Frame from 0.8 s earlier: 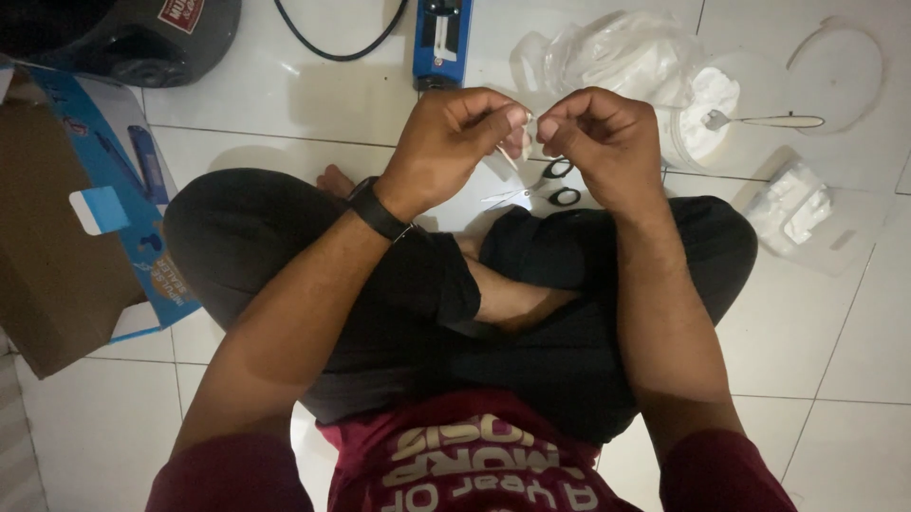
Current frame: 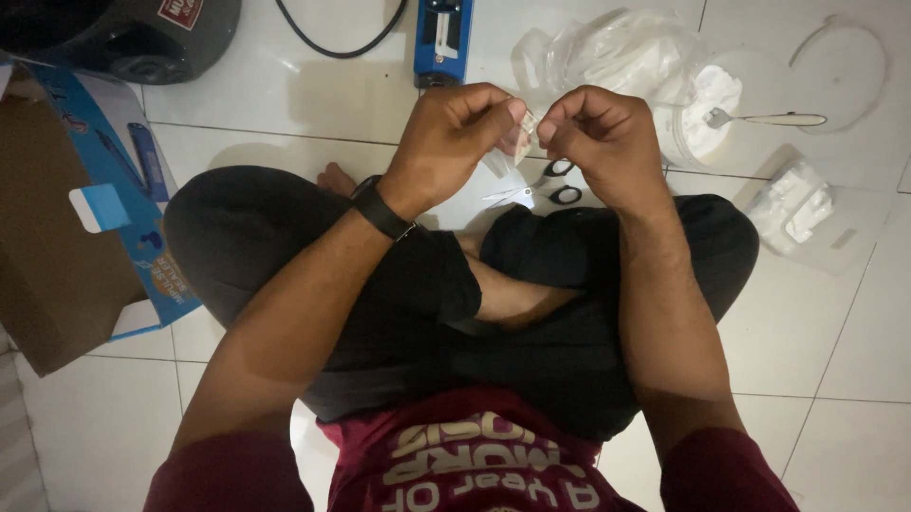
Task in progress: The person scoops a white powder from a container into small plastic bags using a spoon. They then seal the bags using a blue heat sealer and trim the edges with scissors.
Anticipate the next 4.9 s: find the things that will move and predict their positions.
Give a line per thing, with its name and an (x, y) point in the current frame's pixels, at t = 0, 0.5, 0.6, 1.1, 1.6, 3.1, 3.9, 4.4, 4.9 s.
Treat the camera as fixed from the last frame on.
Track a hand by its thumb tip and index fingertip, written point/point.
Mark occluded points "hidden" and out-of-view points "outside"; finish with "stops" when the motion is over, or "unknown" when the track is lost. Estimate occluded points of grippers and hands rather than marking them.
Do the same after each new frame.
small clear plastic bag of white powder: (522, 138) (527, 140) (527, 139) (528, 145) (523, 151) (523, 163) (523, 134) (519, 139) (523, 146)
left hand: (524, 107)/(526, 129) (530, 114)/(529, 135) (528, 115)/(527, 136) (532, 123)/(530, 132) (525, 131)/(524, 139) (511, 147)/(514, 146) (507, 126)/(513, 124) (506, 127)/(509, 127) (498, 129)/(492, 130)
right hand: (538, 125)/(546, 132) (537, 124)/(540, 136) (536, 127)/(539, 136) (534, 126)/(538, 135) (530, 134)/(536, 142) (532, 145)/(530, 148) (531, 127)/(531, 116) (529, 120)/(527, 126) (541, 124)/(539, 128)

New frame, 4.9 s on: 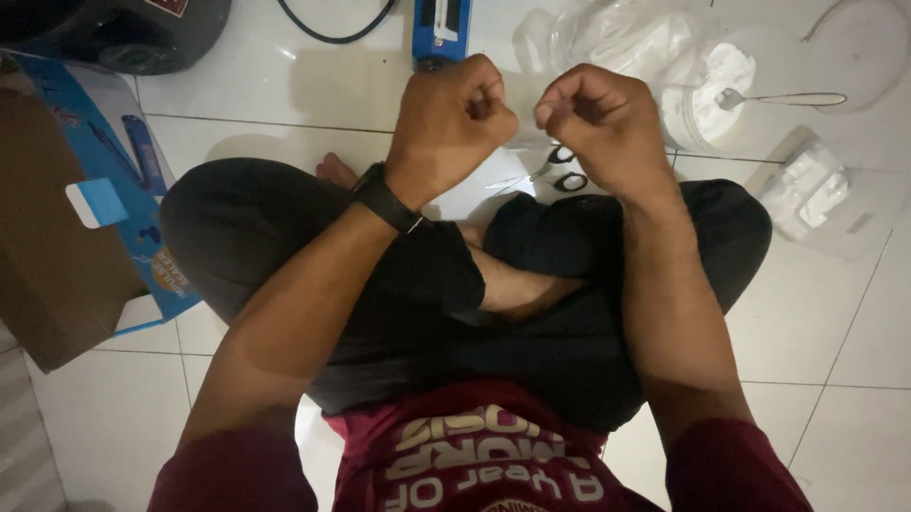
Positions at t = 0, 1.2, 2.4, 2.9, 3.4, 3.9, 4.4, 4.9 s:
small clear plastic bag of white powder: (525, 132) (526, 151) (527, 130) (528, 126) (508, 125) (502, 97) (462, 45) (481, 6)
left hand: (499, 115)/(492, 116) (523, 127)/(519, 131) (516, 118)/(518, 105) (499, 110)/(501, 108) (505, 83)/(503, 108) (492, 94)/(489, 118) (444, 35)/(444, 39) outside
right hand: (544, 108)/(542, 113) (539, 126)/(537, 127) (534, 109)/(537, 115) (556, 105)/(558, 113) (506, 111)/(510, 120) (513, 106)/(516, 81) (492, 46)/(484, 45) outside/(493, 5)

